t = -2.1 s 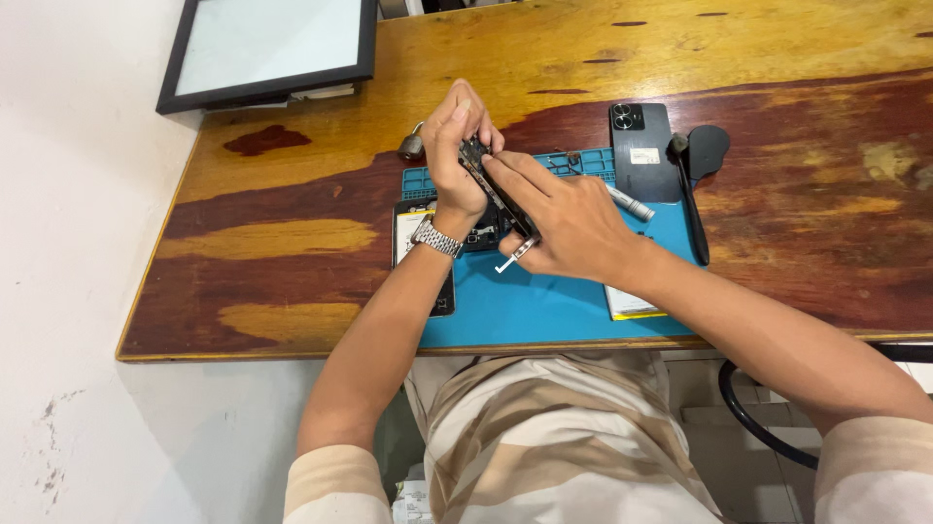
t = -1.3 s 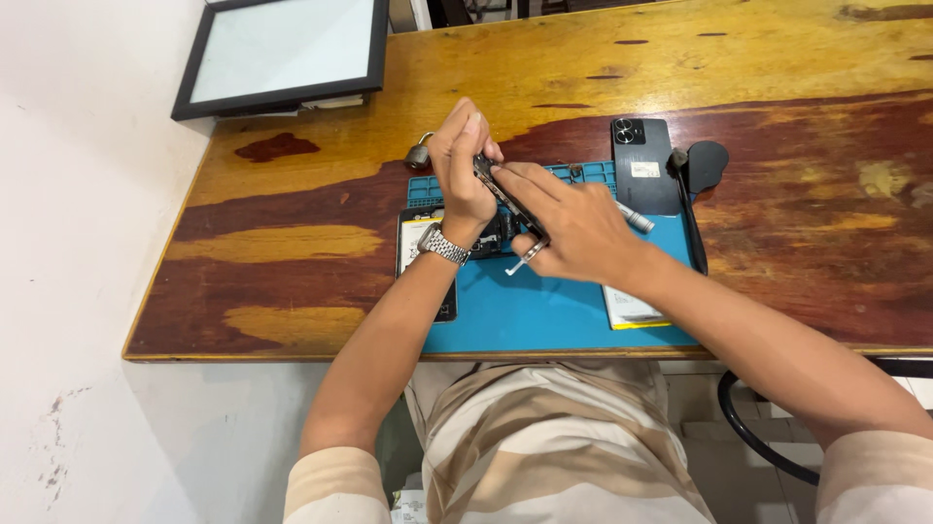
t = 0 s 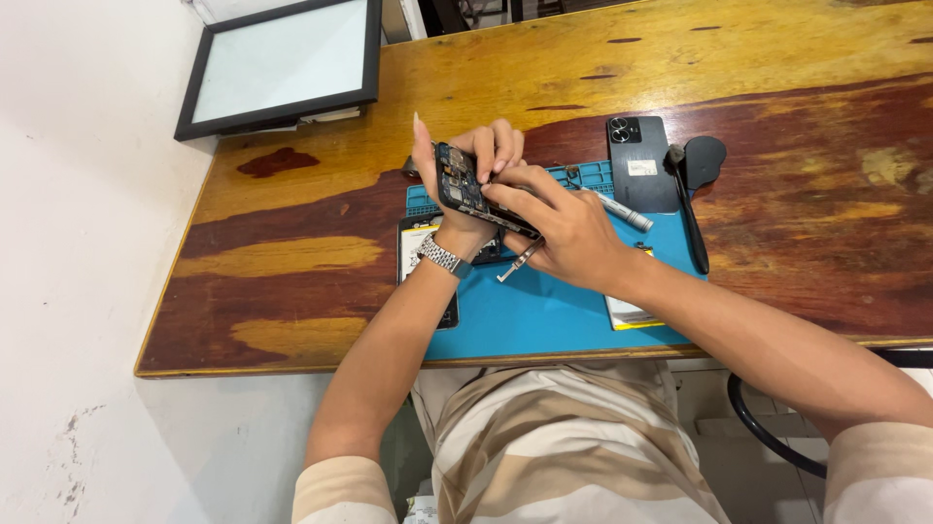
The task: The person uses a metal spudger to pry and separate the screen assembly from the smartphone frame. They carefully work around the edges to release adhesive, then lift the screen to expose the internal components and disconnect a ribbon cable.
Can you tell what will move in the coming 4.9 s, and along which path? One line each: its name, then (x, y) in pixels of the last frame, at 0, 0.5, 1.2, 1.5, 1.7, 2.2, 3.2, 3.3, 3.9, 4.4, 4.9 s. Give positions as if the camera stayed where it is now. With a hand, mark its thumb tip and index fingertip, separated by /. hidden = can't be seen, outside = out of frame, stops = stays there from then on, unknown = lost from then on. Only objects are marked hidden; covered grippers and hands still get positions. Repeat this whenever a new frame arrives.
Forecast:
opened smartphone with exposed circuit board: (484, 195) (488, 196) (491, 194) (493, 190) (493, 187) (504, 162) (542, 142) stops
left hand: (409, 119)/(473, 179) (420, 119)/(479, 180) (412, 116)/(476, 178) (423, 110)/(480, 176) (430, 110)/(479, 173) (433, 156)/(498, 147) (514, 142)/(522, 136) (511, 142)/(522, 137) (525, 148)/(522, 121) (515, 153)/(520, 127) (523, 154)/(523, 127)
right hand: (509, 237)/(488, 189) (516, 238)/(493, 192) (512, 233)/(495, 185) (520, 224)/(498, 188) (525, 220)/(496, 186) (530, 182)/(516, 157) (565, 158)/(541, 142) (568, 159)/(540, 143) (569, 164)/(540, 147) stops

